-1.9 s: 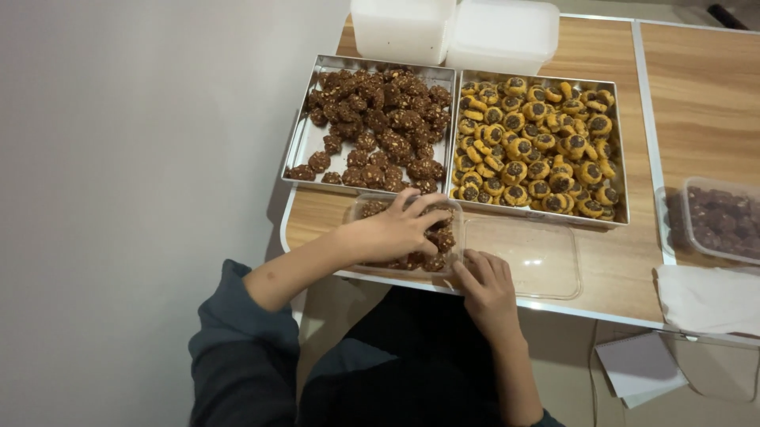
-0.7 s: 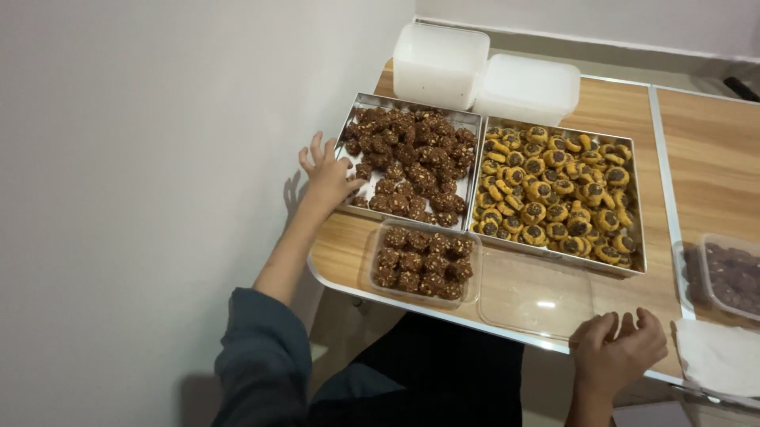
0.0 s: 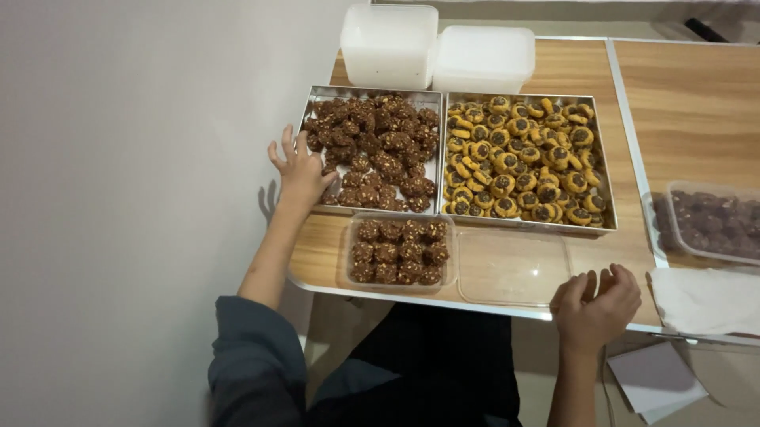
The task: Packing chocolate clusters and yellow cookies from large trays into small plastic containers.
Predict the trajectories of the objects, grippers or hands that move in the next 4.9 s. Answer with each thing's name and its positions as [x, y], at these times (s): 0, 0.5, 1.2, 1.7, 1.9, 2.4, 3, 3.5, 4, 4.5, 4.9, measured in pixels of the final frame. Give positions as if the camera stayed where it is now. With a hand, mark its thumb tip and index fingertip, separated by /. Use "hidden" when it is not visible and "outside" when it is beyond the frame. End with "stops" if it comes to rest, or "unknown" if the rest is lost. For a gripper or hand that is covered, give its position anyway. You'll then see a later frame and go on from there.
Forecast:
chocolate nut cluster: [329, 168] [327, 166] [385, 223] [435, 272] [435, 270] hidden hidden hidden hidden hidden hidden
left hand: [339, 177]/[320, 180] [343, 176]/[328, 182] [446, 279]/[438, 257] [428, 254]/[449, 270] [428, 253]/[438, 271] [432, 268]/[434, 271] [427, 256]/[440, 268] [403, 240]/[413, 233] [341, 257]/[344, 240] [360, 261]/[360, 241] [359, 256]/[361, 237]
right hand: [589, 279]/[613, 268] [588, 279]/[612, 269] [591, 279]/[614, 269] [590, 281]/[613, 270] [589, 279]/[611, 270] [589, 279]/[611, 269] [588, 280]/[611, 269] [592, 283]/[614, 271] [573, 287]/[594, 278] [591, 310]/[598, 308] [592, 307]/[596, 303]

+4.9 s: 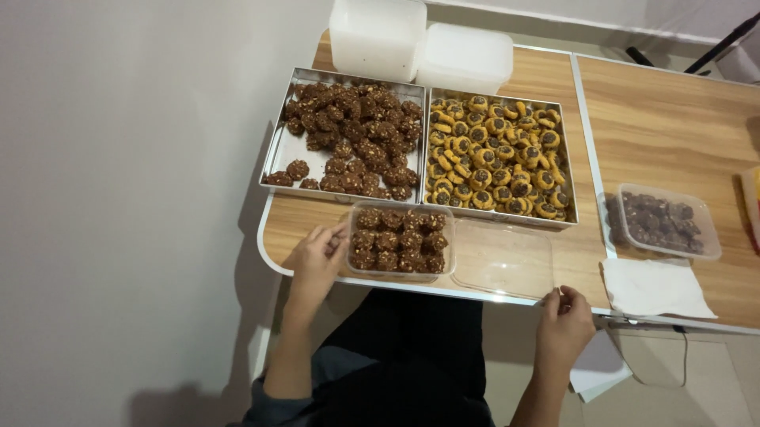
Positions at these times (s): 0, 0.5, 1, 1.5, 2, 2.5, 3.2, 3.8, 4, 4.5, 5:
chocolate nut cluster: hidden hidden hidden hidden hidden hidden hidden [407, 220] [426, 245] hidden hidden
left hand: [346, 241]/[348, 223] [443, 272]/[432, 261] [447, 267]/[438, 254] [337, 180]/[340, 182] [296, 149]/[288, 151] [333, 98]/[318, 98] [338, 97]/[350, 55] [429, 235]/[418, 235] [446, 259]/[432, 262] [445, 264]/[430, 257] [415, 281]/[416, 254]
right hand: [557, 294]/[560, 291] [558, 294]/[558, 290] [559, 293]/[564, 288] [556, 295]/[556, 292] [559, 292]/[564, 290] [561, 295]/[565, 292] [563, 290]/[568, 288] [531, 281]/[541, 272] [500, 281]/[506, 272] [489, 278]/[492, 268] [456, 276]/[452, 262]

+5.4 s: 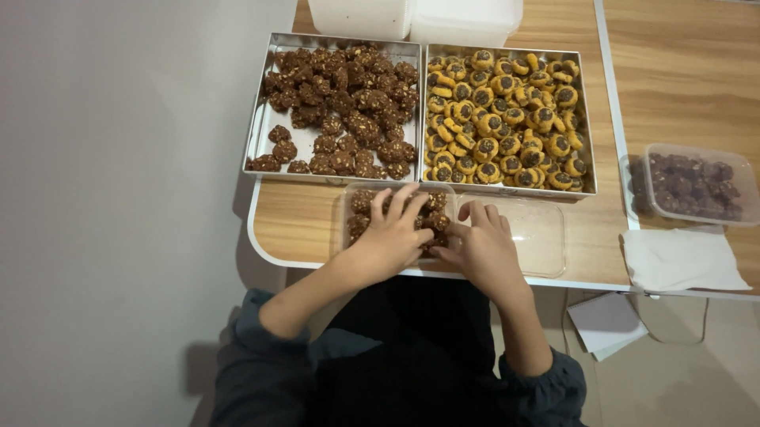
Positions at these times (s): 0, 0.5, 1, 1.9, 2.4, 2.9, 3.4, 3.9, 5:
left hand: [417, 251]/[421, 238] [420, 252]/[419, 231] [420, 250]/[415, 236] [420, 239]/[417, 233] [428, 250]/[420, 234] [420, 248]/[418, 229] [419, 249]/[415, 233] [412, 236]/[421, 232] [406, 241]/[405, 215]
right hand: [437, 254]/[449, 239] [430, 249]/[448, 242] [437, 235]/[451, 241] [474, 250]/[448, 232] [440, 248]/[446, 239] [429, 252]/[447, 239] [430, 236]/[449, 242] [465, 247]/[444, 239] [467, 244]/[443, 217]

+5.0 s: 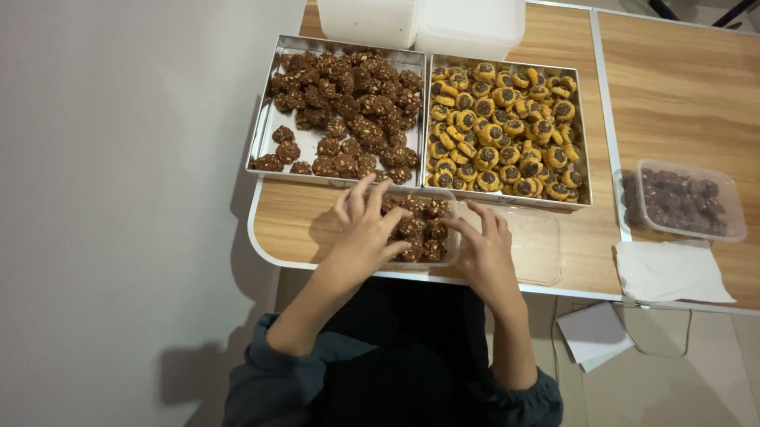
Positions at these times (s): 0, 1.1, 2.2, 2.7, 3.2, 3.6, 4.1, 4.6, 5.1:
clear plastic container of chocolate clusters: [399, 227] [399, 227] [396, 224] [395, 223] [418, 230] stops
clear plastic lid: [508, 244] [508, 244] [506, 242] [506, 242] [565, 231] [419, 261] [418, 248] [425, 233] [425, 229]
left hand: [407, 246]/[406, 220] [387, 233]/[389, 217] [383, 249]/[350, 197] [340, 218]/[339, 196] [366, 232]/[365, 202] [342, 209]/[361, 189] [354, 232]/[356, 212] [371, 239]/[365, 224] [375, 240]/[370, 201]
right hand: [466, 250]/[443, 224] [523, 257]/[536, 230] [563, 268]/[564, 261] [571, 264]/[561, 267] [607, 286]/[601, 294] [467, 319]/[472, 315] [490, 282]/[491, 260] [492, 242]/[490, 226] [486, 236]/[488, 217]

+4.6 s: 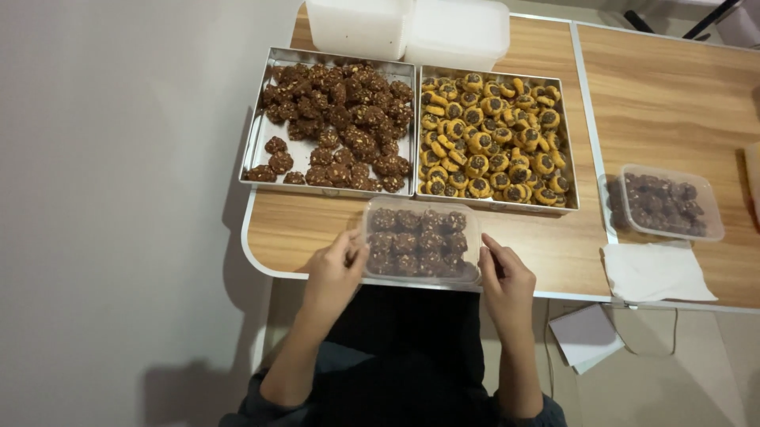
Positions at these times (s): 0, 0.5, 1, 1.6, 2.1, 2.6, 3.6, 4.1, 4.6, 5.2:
left hand: [367, 250]/[360, 236] [371, 251]/[365, 213] [416, 281]/[405, 211] [423, 281]/[406, 209] [419, 288]/[410, 206] [416, 286]/[418, 203] [428, 288]/[434, 204] [425, 288]/[437, 210] [427, 293]/[435, 211] [429, 294]/[435, 211]
right hand: [486, 250]/[484, 235] [480, 245]/[481, 227] [480, 250]/[476, 215] [420, 276]/[449, 212] [446, 294]/[452, 209] [449, 296]/[446, 205] [442, 298]/[452, 207] [443, 297]/[447, 210] [432, 300]/[438, 209] [429, 249]/[456, 202]

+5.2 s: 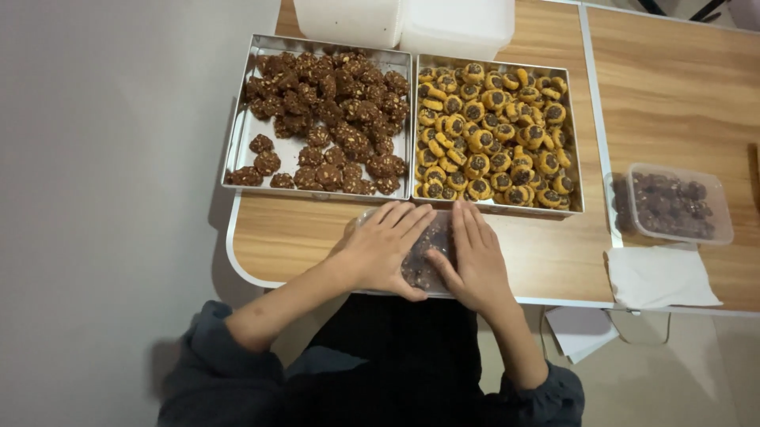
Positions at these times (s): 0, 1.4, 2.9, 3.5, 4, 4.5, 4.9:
left hand: [425, 302]/[432, 215] [374, 203]/[362, 213] [386, 212]/[371, 208] [387, 311]/[385, 215] [383, 306]/[386, 209] [380, 310]/[384, 215] [378, 309]/[380, 213]
right hand: [425, 254]/[454, 204] [479, 212]/[465, 219] [479, 213]/[478, 219] [465, 311]/[473, 215] [462, 314]/[467, 215] stops

